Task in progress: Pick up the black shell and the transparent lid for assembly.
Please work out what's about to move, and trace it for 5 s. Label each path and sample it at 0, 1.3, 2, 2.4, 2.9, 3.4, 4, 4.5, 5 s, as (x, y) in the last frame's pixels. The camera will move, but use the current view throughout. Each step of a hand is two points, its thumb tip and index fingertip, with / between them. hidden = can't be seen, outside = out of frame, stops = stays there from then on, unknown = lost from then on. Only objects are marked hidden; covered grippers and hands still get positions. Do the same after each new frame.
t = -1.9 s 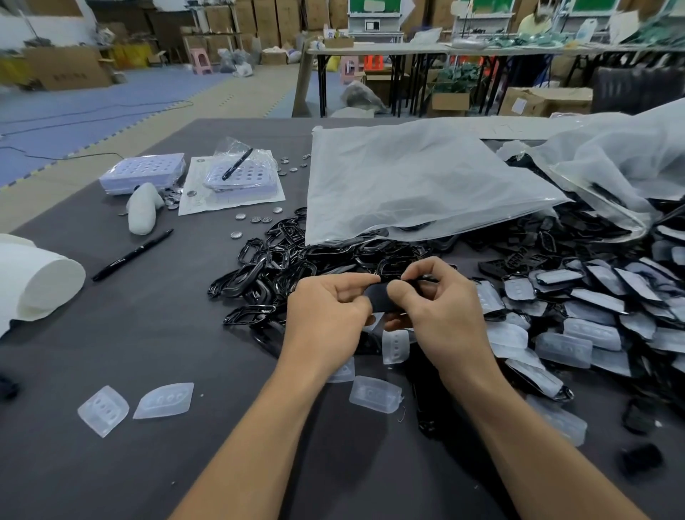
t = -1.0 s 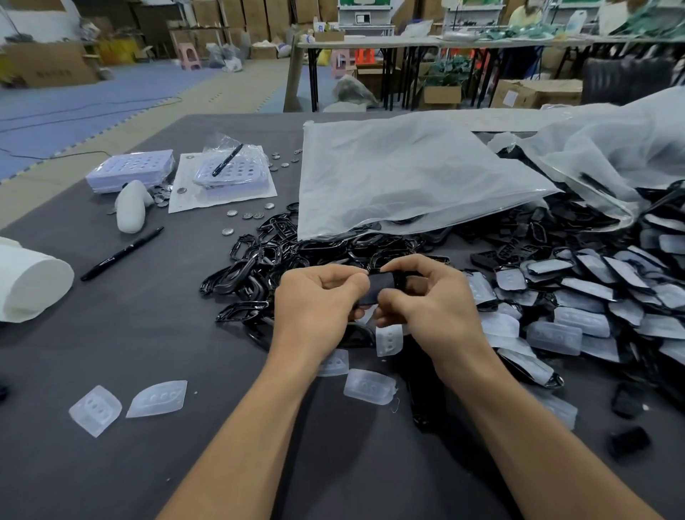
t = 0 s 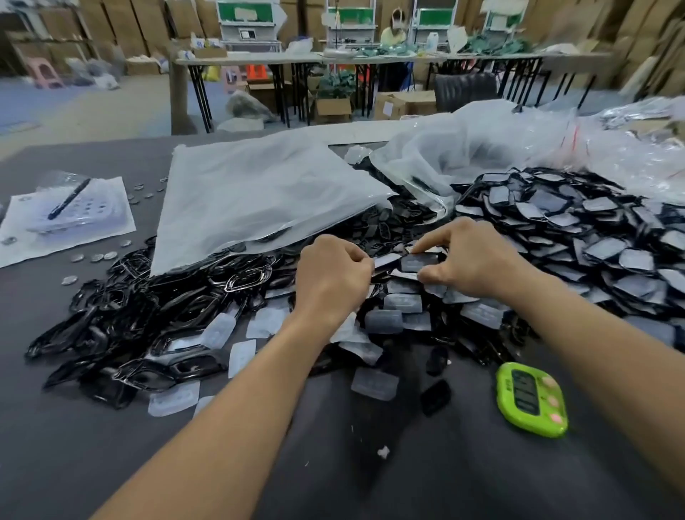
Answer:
glossy black shell frame: hidden (186, 308) (194, 294) (108, 307) (119, 307) (178, 292) (178, 298) (183, 299) (185, 288)
small black button insert: hidden hidden hidden hidden hidden hidden hidden (260, 247) (204, 293)
left hand: (363, 265)/(375, 277) (193, 312)/(187, 294) (202, 291)/(203, 280) (83, 291)/(92, 294) (93, 284)/(102, 287) (171, 291)/(177, 282) (168, 297)/(177, 288) (174, 296)/(180, 285) (183, 287)/(200, 292)
right hand: (416, 277)/(408, 253) (265, 273)/(248, 275) (218, 283)/(208, 282) (190, 351)/(182, 340) (202, 311)/(200, 311) (297, 258)/(287, 245) (276, 280)/(256, 274) (260, 252)/(254, 248) (204, 294)/(204, 300)

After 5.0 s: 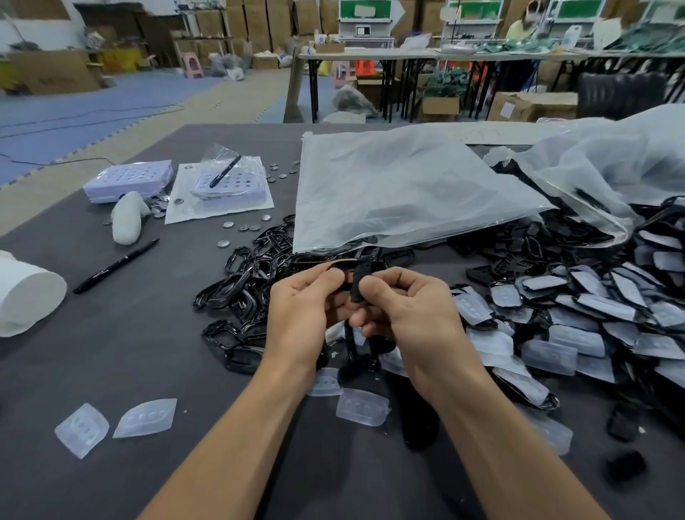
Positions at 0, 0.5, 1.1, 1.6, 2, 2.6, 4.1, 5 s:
glossy black shell frame: (345, 274) (367, 268) (360, 283) (355, 276) (362, 270) (350, 279) (318, 290) (341, 304)
small black button insert: (362, 283) (380, 276) (368, 281) (358, 273) (360, 268) (348, 277) (318, 290) (341, 304)
left hand: (340, 273)/(360, 281) (361, 283)/(372, 253) (365, 301)/(356, 260) (364, 279)/(355, 275) (371, 275)/(373, 289) (356, 287)/(358, 271) (309, 276)/(322, 274) (347, 311)/(363, 286)
right hand: (361, 283)/(361, 290) (381, 276)/(379, 283) (367, 293)/(364, 288) (362, 296)/(353, 277) (360, 308)/(354, 282) (354, 301)/(344, 288) (357, 307)/(360, 307) (374, 287)/(373, 278)

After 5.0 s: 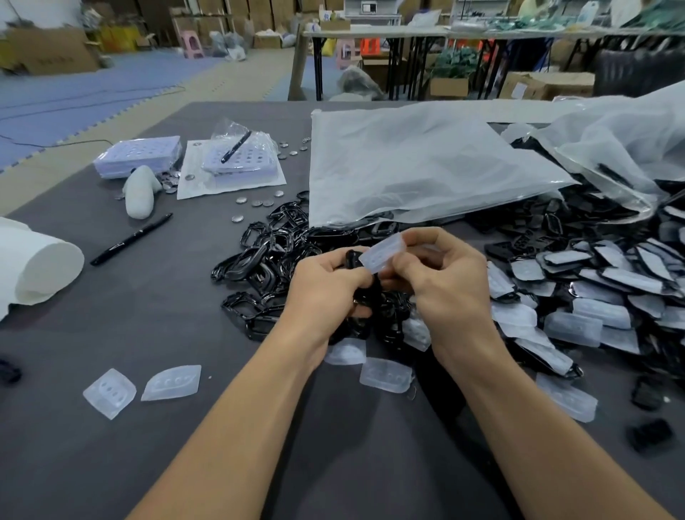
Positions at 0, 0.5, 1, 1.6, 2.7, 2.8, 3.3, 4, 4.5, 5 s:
glossy black shell frame: (362, 274) (365, 276) (363, 273) (368, 274) (389, 275) (390, 275) (374, 252) (381, 261) (389, 263) (396, 262)
transparent lid: (382, 253) (399, 256) (397, 248) (397, 261) (387, 266) (388, 266) (372, 250) (379, 261) (387, 263) (394, 262)
left hand: (368, 282)/(385, 256) (371, 282)/(385, 254) (367, 278)/(381, 254) (371, 279)/(385, 265) (388, 304)/(407, 285) (388, 302)/(410, 283) (364, 256)/(388, 242) (366, 260)/(368, 245) (368, 263)/(381, 252) (382, 269)/(396, 260)
right hand: (396, 258)/(395, 248) (422, 230)/(409, 248) (393, 255)/(398, 249) (401, 262)/(396, 262) (387, 260)/(400, 269) (386, 259)/(401, 268) (388, 258)/(403, 257) (391, 256)/(391, 254) (407, 245)/(396, 244) (398, 256)/(395, 240)

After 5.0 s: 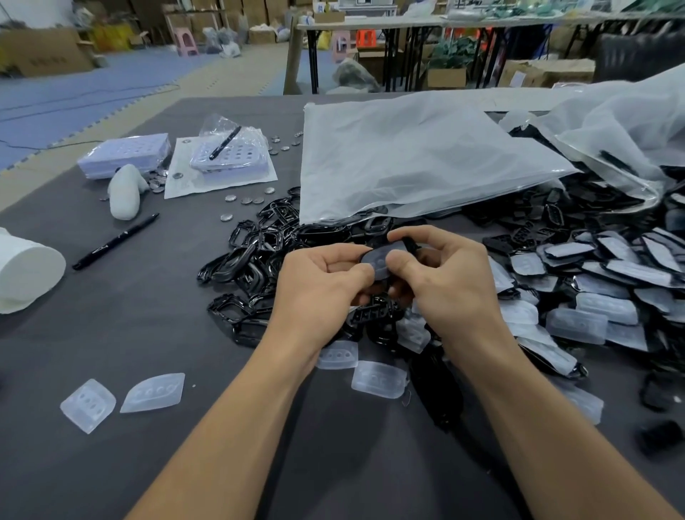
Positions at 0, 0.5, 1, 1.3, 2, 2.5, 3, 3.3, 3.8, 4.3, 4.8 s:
glossy black shell frame: (387, 261) (385, 264) (380, 270) (381, 272) (385, 262) (380, 267) (376, 263) (376, 258) (379, 253) (382, 249) (384, 247)
left hand: (373, 268)/(387, 259) (366, 270)/(376, 258) (378, 263)/(395, 262) (372, 257)/(386, 255) (363, 269)/(365, 267) (370, 267)/(383, 262) (355, 265)/(360, 247) (349, 237)/(367, 259) (375, 261)/(379, 251) (371, 255)/(380, 243) (374, 254)/(376, 244)
right hand: (389, 254)/(385, 237) (397, 263)/(386, 254) (384, 263)/(381, 263) (397, 254)/(381, 256) (394, 267)/(391, 250) (386, 265)/(386, 261) (396, 286)/(369, 240) (380, 265)/(367, 252) (390, 270)/(368, 264) (397, 254)/(368, 249) (390, 249)/(379, 252)

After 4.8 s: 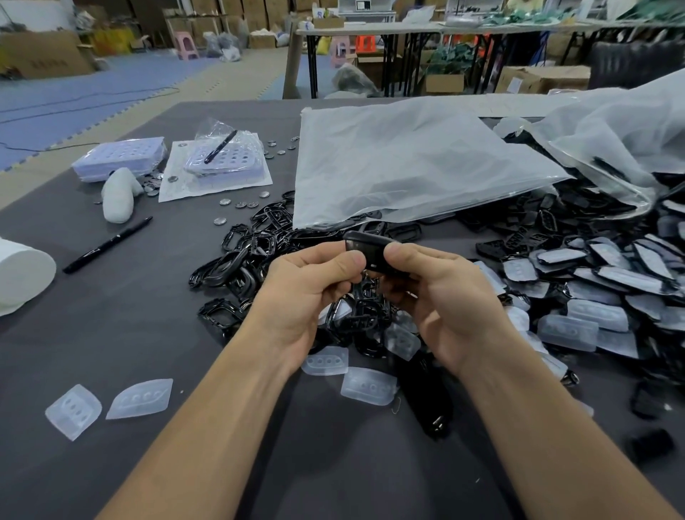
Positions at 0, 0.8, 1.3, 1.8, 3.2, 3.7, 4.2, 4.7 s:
glossy black shell frame: (375, 252) (375, 247) (376, 257) (375, 259) (381, 263) (383, 266) stops
transparent lid: hidden (369, 242) (373, 257) (373, 259) (379, 263) (381, 266) stops
left hand: (365, 259)/(367, 249) (350, 250)/(371, 255) (351, 268)/(368, 248) (361, 267)/(365, 257) (360, 274)/(381, 272) (360, 269)/(378, 274) (357, 282)/(381, 274) (358, 277)/(374, 278)
right hand: (381, 254)/(370, 257) (385, 260)/(384, 246) (392, 255)/(396, 229) (382, 263)/(379, 257) (386, 257)/(380, 261) (390, 260)/(380, 268) (381, 263)/(374, 263) (378, 267)/(375, 264)

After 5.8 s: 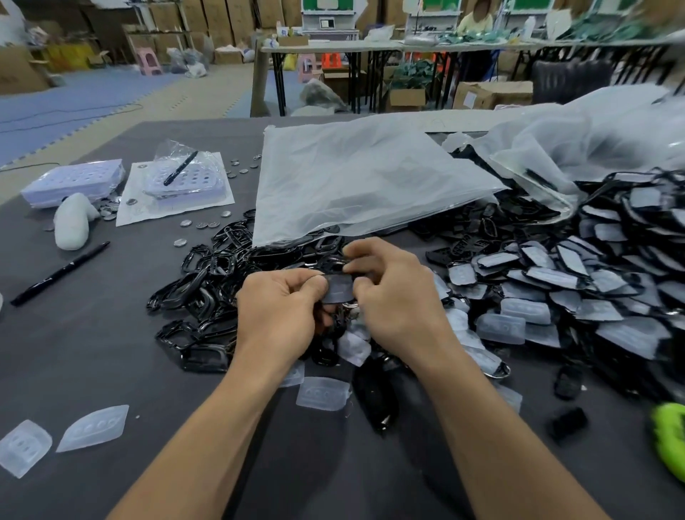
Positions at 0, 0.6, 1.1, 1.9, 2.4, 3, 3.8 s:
glossy black shell frame: (339, 288) (589, 273) (580, 274) (566, 276) stops
transparent lid: (338, 288) (587, 271) (579, 272) (566, 274) stops
glossy black shell frame: hidden hidden hidden (292, 283) (309, 273) (300, 271) (303, 288)
small black button insert: hidden hidden hidden (324, 263) (325, 267) (328, 264) (334, 287)
left hand: (322, 278)/(336, 284) (430, 266)/(446, 274) (328, 279)/(333, 265) (300, 282)/(291, 263) (304, 277)/(315, 256) (290, 264)/(292, 252) (280, 295)/(301, 264)
right hand: (357, 281)/(339, 261) (548, 284)/(544, 263) (459, 246)/(450, 246) (328, 268)/(329, 264) (327, 270)/(323, 265) (331, 274)/(330, 267) (341, 279)/(335, 267)

